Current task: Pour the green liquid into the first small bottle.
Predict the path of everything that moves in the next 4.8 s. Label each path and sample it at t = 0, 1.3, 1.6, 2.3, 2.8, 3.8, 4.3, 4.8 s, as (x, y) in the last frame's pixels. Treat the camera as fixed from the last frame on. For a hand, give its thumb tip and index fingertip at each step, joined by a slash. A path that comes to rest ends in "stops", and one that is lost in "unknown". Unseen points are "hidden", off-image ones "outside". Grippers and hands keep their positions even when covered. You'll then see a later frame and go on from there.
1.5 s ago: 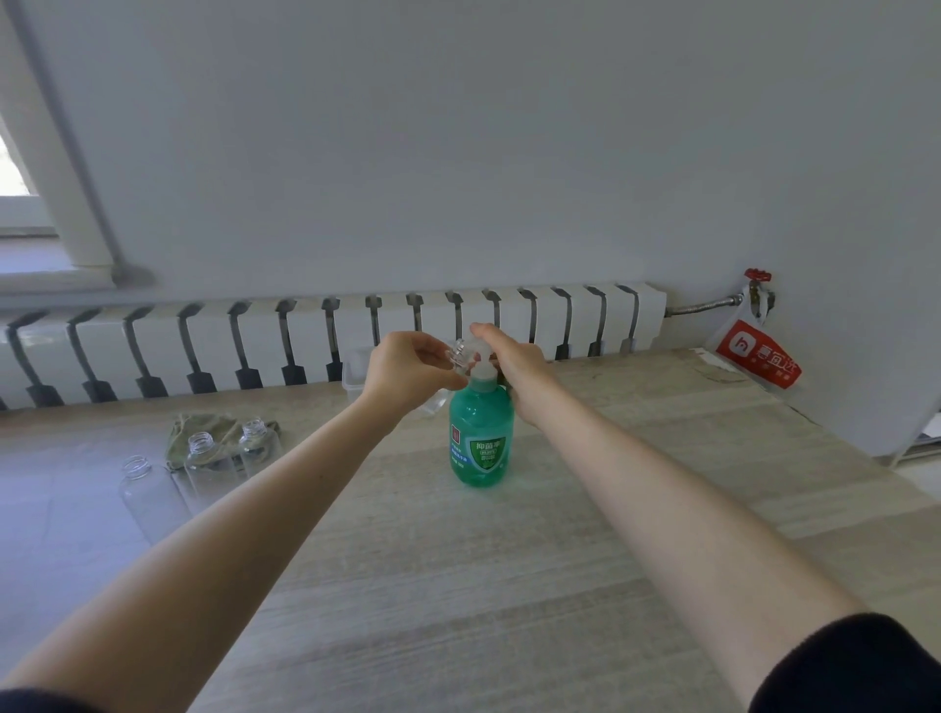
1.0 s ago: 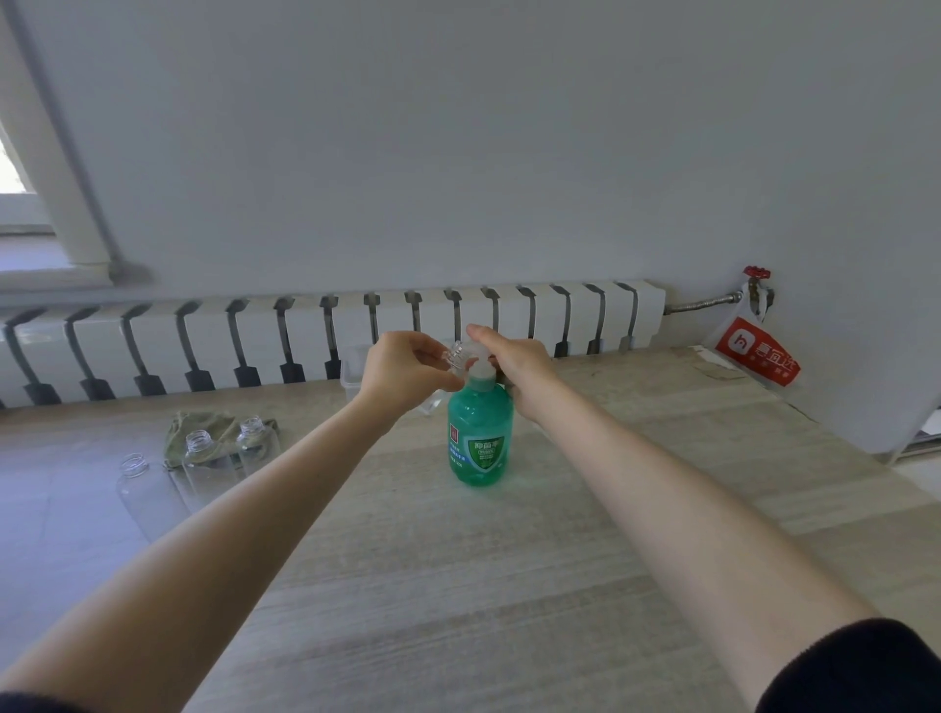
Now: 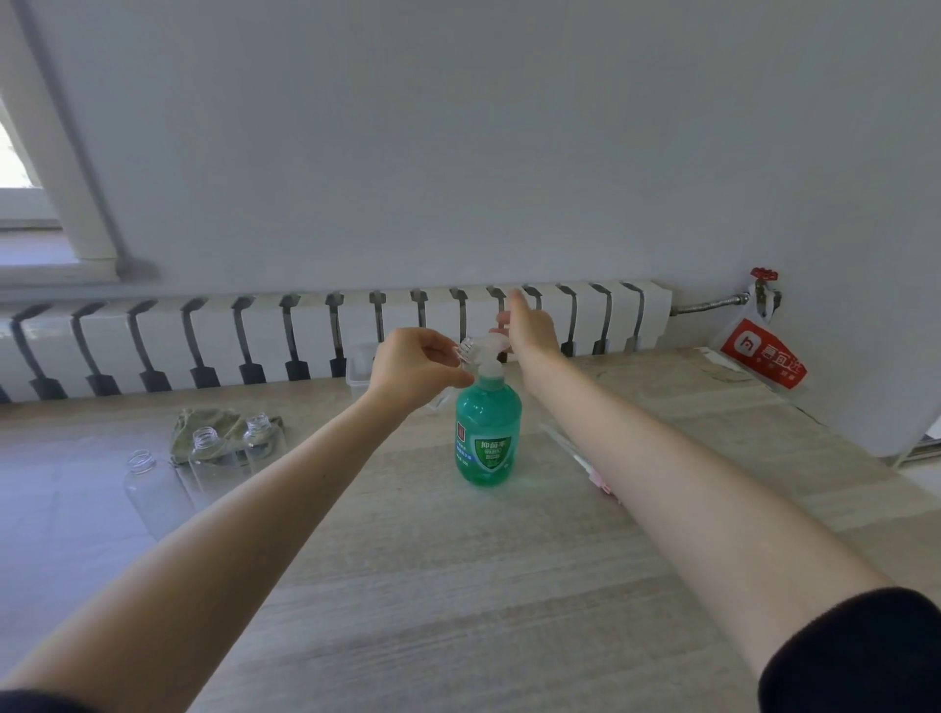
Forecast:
right hand: (509, 293)/(494, 316) (495, 328)/(497, 332) (494, 336)/(499, 340) (496, 343)/(498, 349) (493, 329)/(498, 331) (490, 332)/(502, 325) unknown

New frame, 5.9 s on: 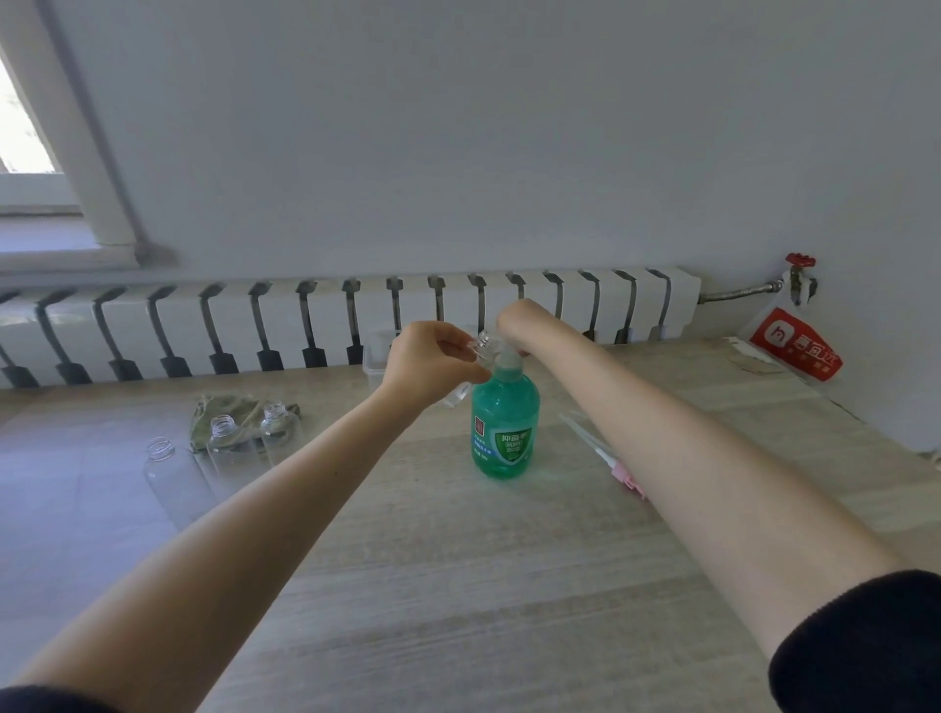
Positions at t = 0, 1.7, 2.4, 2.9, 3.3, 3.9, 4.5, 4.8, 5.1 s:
right hand: (513, 330)/(509, 335) (510, 331)/(509, 344) (508, 327)/(510, 329) (505, 325)/(516, 317) (503, 327)/(517, 314) (514, 328)/(515, 330) (509, 338)/(511, 347) (492, 312)/(497, 327) (512, 310)/(506, 355)

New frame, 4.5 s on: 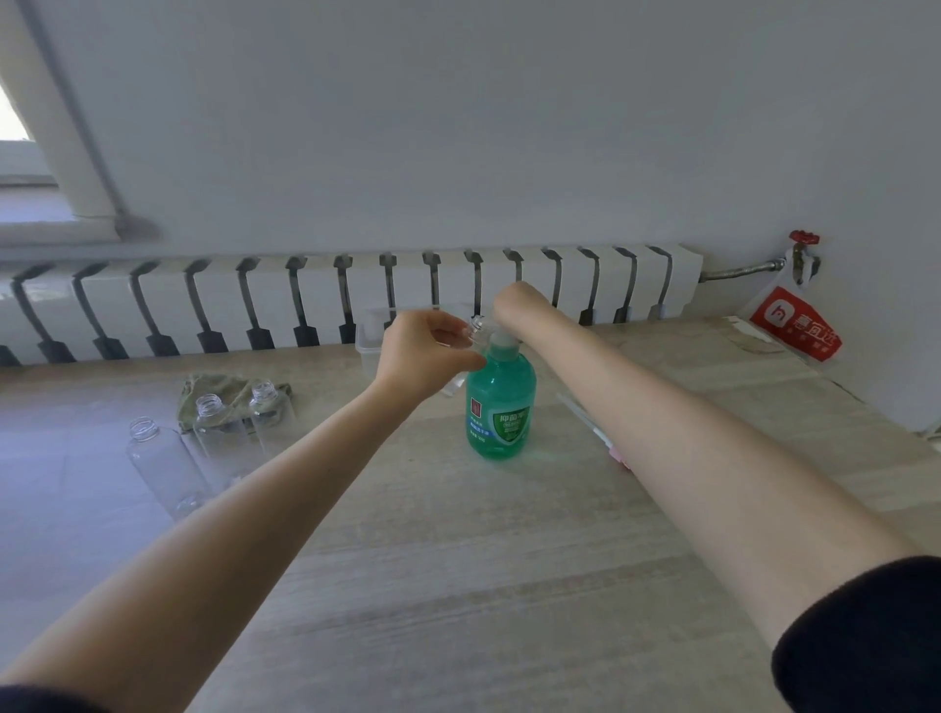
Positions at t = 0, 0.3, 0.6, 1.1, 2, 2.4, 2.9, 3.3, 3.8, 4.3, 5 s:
small clear plastic bottle: (468, 353) (469, 347) (473, 345) (463, 374) (465, 374) (464, 371) stops
left hand: (483, 363)/(471, 334) (486, 357)/(475, 331) (491, 354)/(479, 327) (487, 385)/(466, 351) (490, 381)/(465, 345) (479, 380)/(466, 343) stops
right hand: (507, 316)/(509, 324) (489, 288)/(494, 304) (509, 285)/(503, 332) (506, 313)/(502, 354) (485, 327)/(488, 337) (511, 282)/(506, 297) (487, 323)/(501, 321) (488, 333)/(502, 325) (496, 311)/(497, 316) (495, 324)/(497, 330) (493, 312)/(493, 317)

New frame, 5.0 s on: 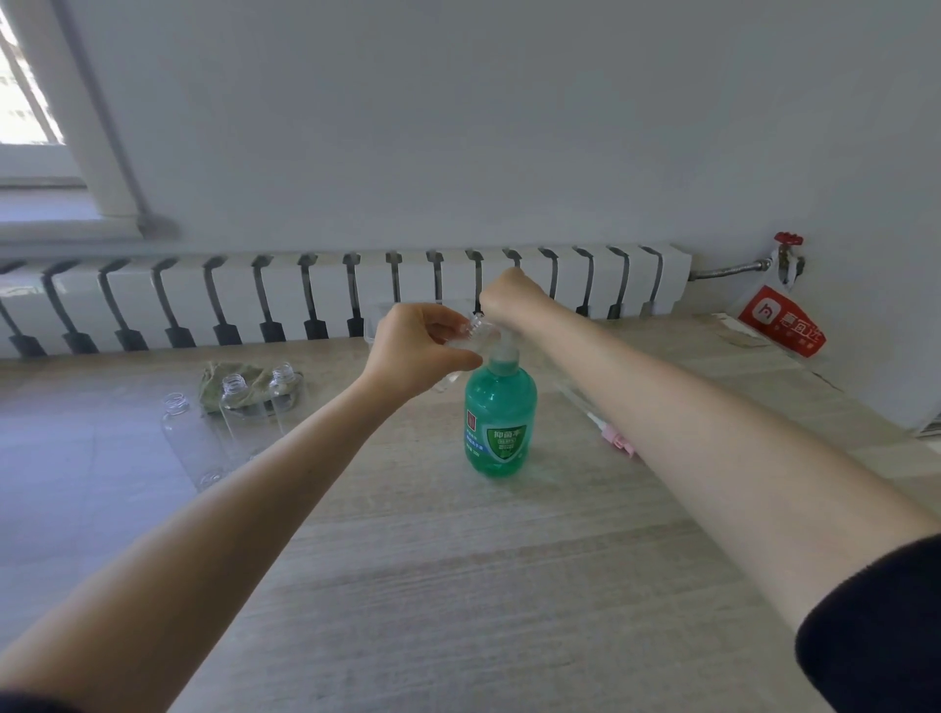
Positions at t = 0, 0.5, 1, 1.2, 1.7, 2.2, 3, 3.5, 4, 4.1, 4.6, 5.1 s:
right hand: (493, 301)/(493, 305) (489, 308)/(513, 273) (488, 315)/(491, 307) (495, 303)/(498, 303) (488, 312)/(497, 300) (486, 313)/(484, 315) (487, 304)/(484, 300) (482, 310)/(486, 304) (493, 298)/(501, 277) (496, 296)/(505, 270) (487, 312)/(486, 304) (482, 305)/(498, 287)

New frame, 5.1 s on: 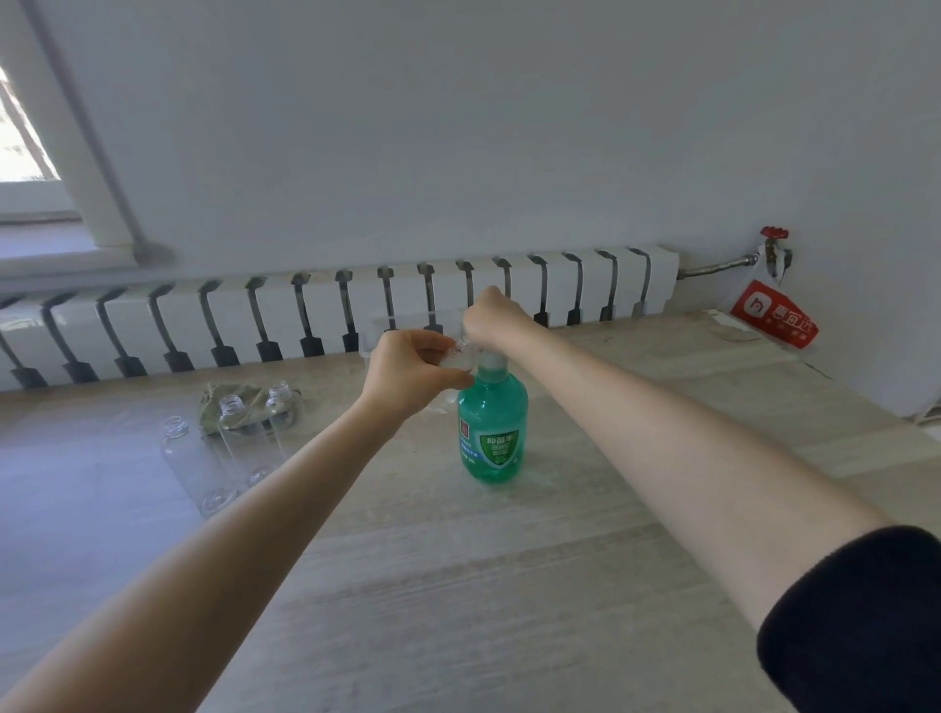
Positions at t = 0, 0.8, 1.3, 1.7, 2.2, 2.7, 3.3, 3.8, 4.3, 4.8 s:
right hand: (471, 315)/(487, 296) (474, 321)/(492, 295) (475, 317)/(490, 297) (481, 306)/(498, 282) (476, 317)/(493, 293) (481, 323)/(480, 323) (480, 323)/(482, 319) (476, 323)/(489, 302) (485, 311)/(482, 316) (482, 322)/(494, 311)

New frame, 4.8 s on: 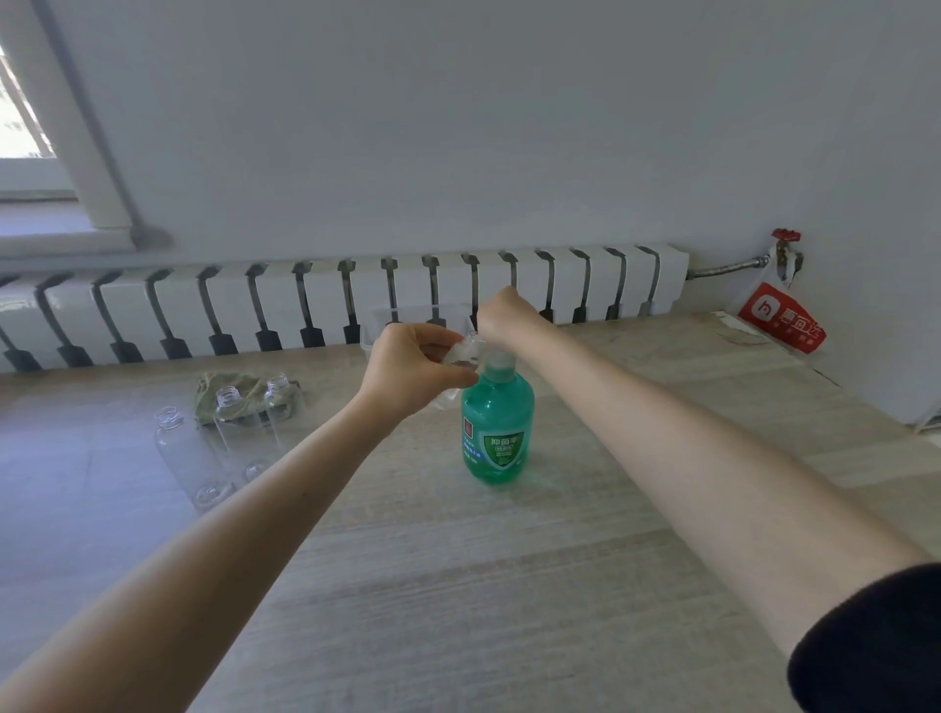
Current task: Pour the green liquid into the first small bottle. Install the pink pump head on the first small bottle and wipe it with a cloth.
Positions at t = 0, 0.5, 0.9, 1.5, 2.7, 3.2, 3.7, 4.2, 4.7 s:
pink pump head: hidden hidden hidden hidden hidden hidden (639, 401) (635, 401) (631, 382)
right hand: (488, 318)/(501, 307) (490, 316)/(488, 319) (488, 304)/(508, 279) (483, 316)/(499, 297) (486, 312)/(487, 307) (579, 237)/(561, 247) (642, 405)/(631, 410) (637, 402)/(647, 383) (622, 380)/(624, 396)

